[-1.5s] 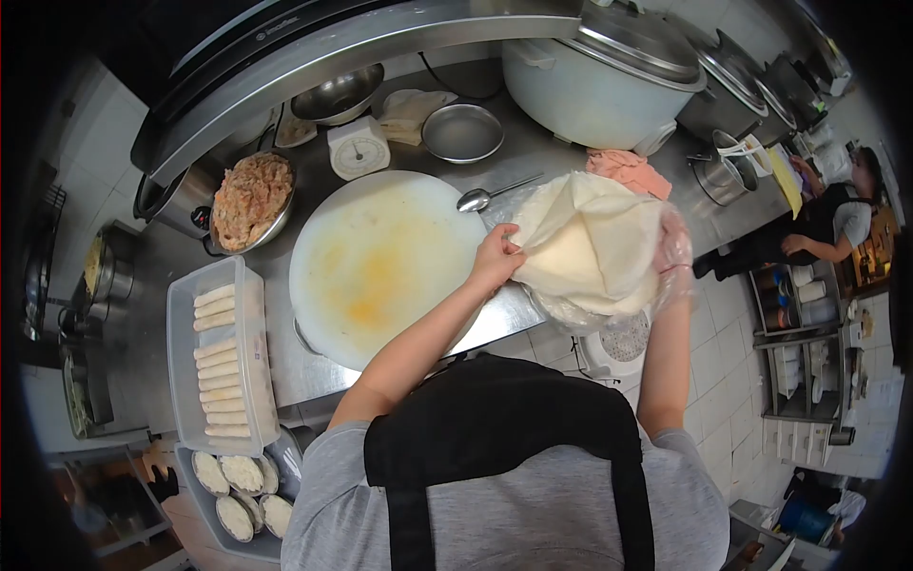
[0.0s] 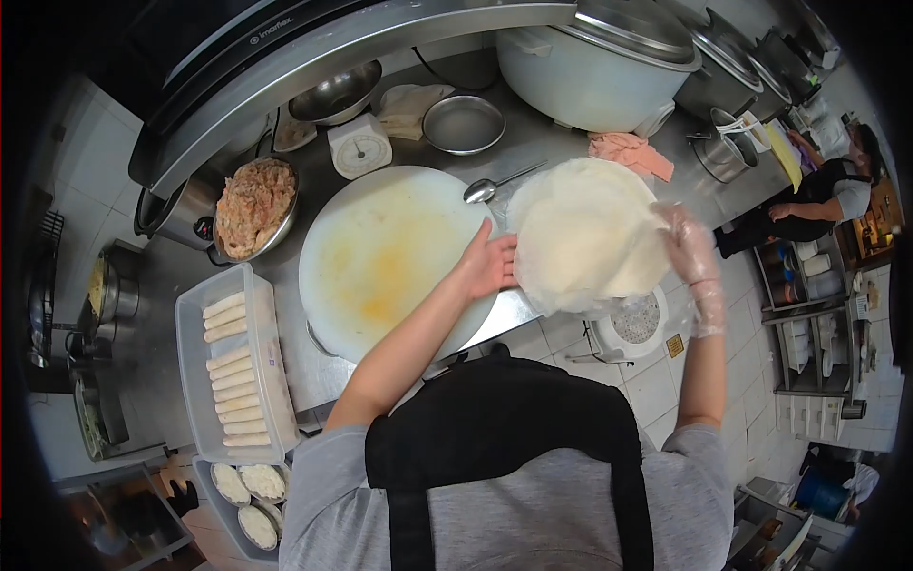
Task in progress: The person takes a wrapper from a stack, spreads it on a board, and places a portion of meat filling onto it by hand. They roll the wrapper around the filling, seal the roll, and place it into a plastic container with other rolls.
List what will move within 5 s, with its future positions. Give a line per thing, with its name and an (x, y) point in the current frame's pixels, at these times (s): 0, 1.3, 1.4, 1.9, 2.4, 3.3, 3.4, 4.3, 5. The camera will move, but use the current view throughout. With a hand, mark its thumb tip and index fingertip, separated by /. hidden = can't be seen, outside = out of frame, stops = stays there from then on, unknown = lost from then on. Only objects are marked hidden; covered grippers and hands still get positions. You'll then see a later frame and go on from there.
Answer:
thin round wrapper: (592, 233) (598, 225) (594, 224) (591, 236) (543, 214) (403, 286) (410, 301) (397, 271) (385, 258)
stack of round wrappers: (591, 237) (569, 223) stops
left hand: (501, 217)/(532, 231) (557, 281)/(534, 228) (557, 277)/(531, 229) (560, 230)/(561, 224) (414, 235)/(422, 226) (392, 239)/(390, 237) (400, 227)/(394, 224) (340, 312)/(339, 300) (328, 262)/(323, 263)
right hand: (658, 234)/(649, 219) (570, 271)/(569, 265) (574, 263)/(574, 259) (610, 217)/(610, 209) (660, 185)/(658, 171) (557, 205)/(572, 153) (453, 266)/(465, 170) (432, 204)/(431, 186) (425, 208)/(419, 186)

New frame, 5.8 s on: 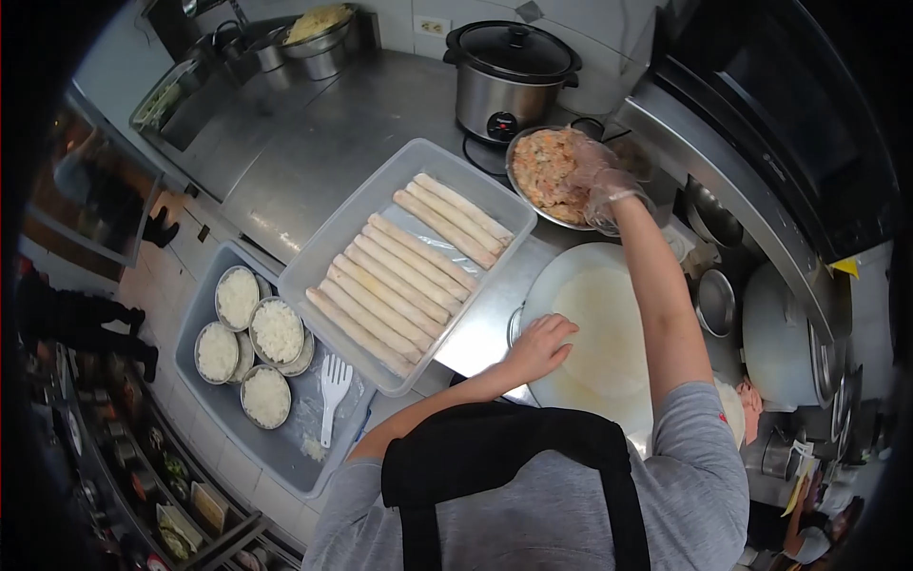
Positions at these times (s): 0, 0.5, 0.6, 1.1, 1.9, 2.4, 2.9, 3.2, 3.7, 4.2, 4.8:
portion of meat filling: hidden (599, 161) (605, 158) (605, 146) (718, 223) (711, 219) stops
right hand: (564, 183)/(568, 137) (592, 165)/(594, 155) (590, 164)/(593, 156) (595, 148)/(604, 135) (714, 192)/(731, 189) (734, 198)/(746, 195) (719, 199)/(729, 192) (711, 187)/(720, 181) (726, 194)/(731, 188) (735, 193)/(738, 185) (651, 159)/(649, 151)

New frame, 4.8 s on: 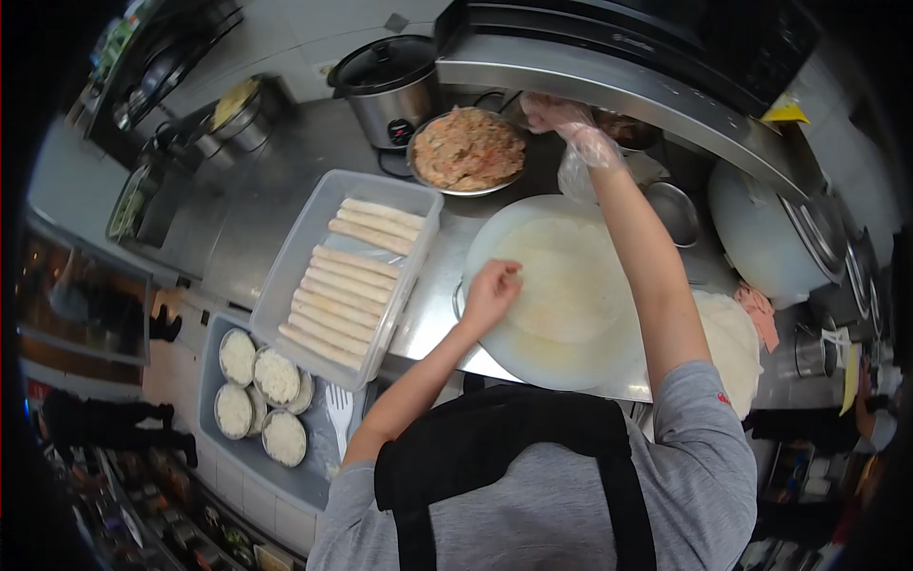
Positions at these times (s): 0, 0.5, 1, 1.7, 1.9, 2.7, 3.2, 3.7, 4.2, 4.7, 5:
portion of meat filling: (618, 128) (618, 128) (623, 173) (552, 276) (558, 280) (555, 275) (549, 274) (553, 278) (549, 275) (552, 277) (545, 272)
steel mixing bowl: (622, 131) (625, 143) (648, 168) (619, 123) stops
left hand: (519, 289)/(519, 272) (599, 134)/(589, 108) (600, 159)/(605, 124) (550, 210)/(551, 195) (525, 315)/(526, 304) (543, 341)/(546, 311) stops
right hand: (525, 101)/(524, 94) (668, 158)/(667, 151) (612, 183)/(618, 173) (542, 293)/(545, 269) (552, 296)/(560, 265) (551, 285)/(555, 269) (545, 288)/(541, 262) (554, 289)/(552, 259) (561, 290)/(557, 251) (558, 278)/(553, 253) (547, 287)/(551, 265)

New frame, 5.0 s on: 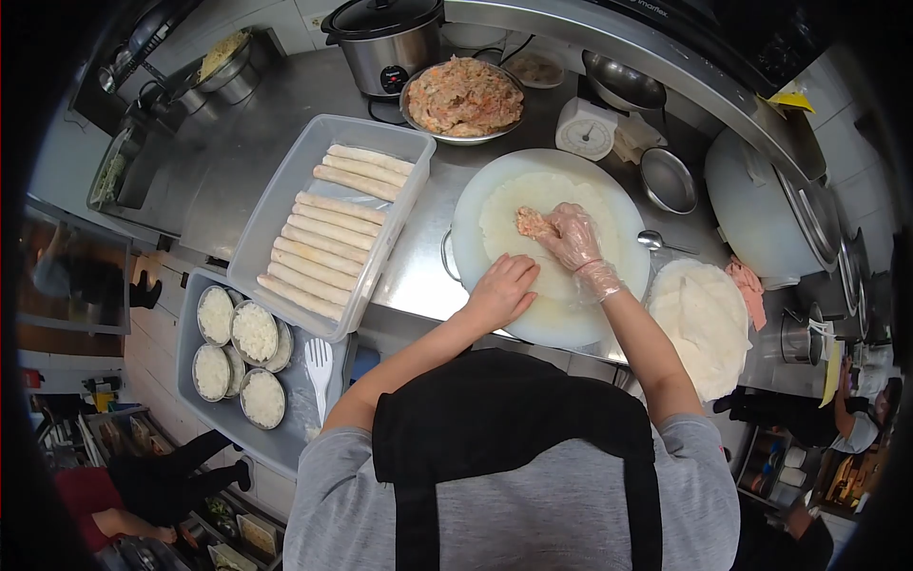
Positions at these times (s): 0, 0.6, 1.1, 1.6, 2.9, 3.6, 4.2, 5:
portion of meat filling: (538, 226) (524, 225) (519, 225) (514, 218) (525, 223) (531, 227) stops
left hand: (532, 295)/(537, 267) (532, 297)/(538, 268) (502, 271)/(501, 245) unknown
right hand: (540, 240)/(545, 218) (519, 232)/(520, 207) (524, 246)/(512, 212) (514, 224)/(519, 213) (541, 233)/(541, 222) (547, 241)/(548, 221) (564, 246)/(567, 222) (563, 247)/(566, 224)

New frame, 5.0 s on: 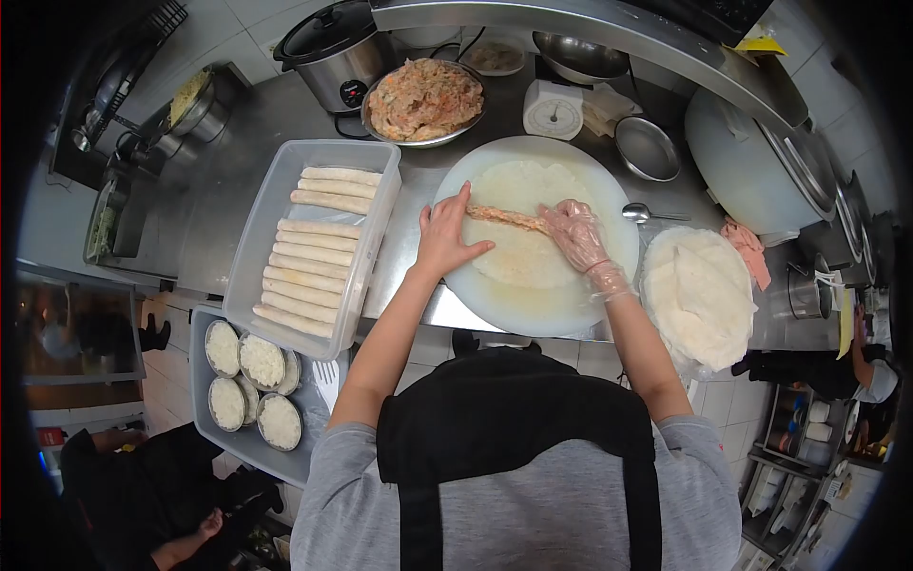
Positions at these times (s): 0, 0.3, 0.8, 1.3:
right hand: (545, 234)/(545, 210) (552, 242)/(552, 210) (551, 231)/(547, 208) (563, 241)/(564, 214)

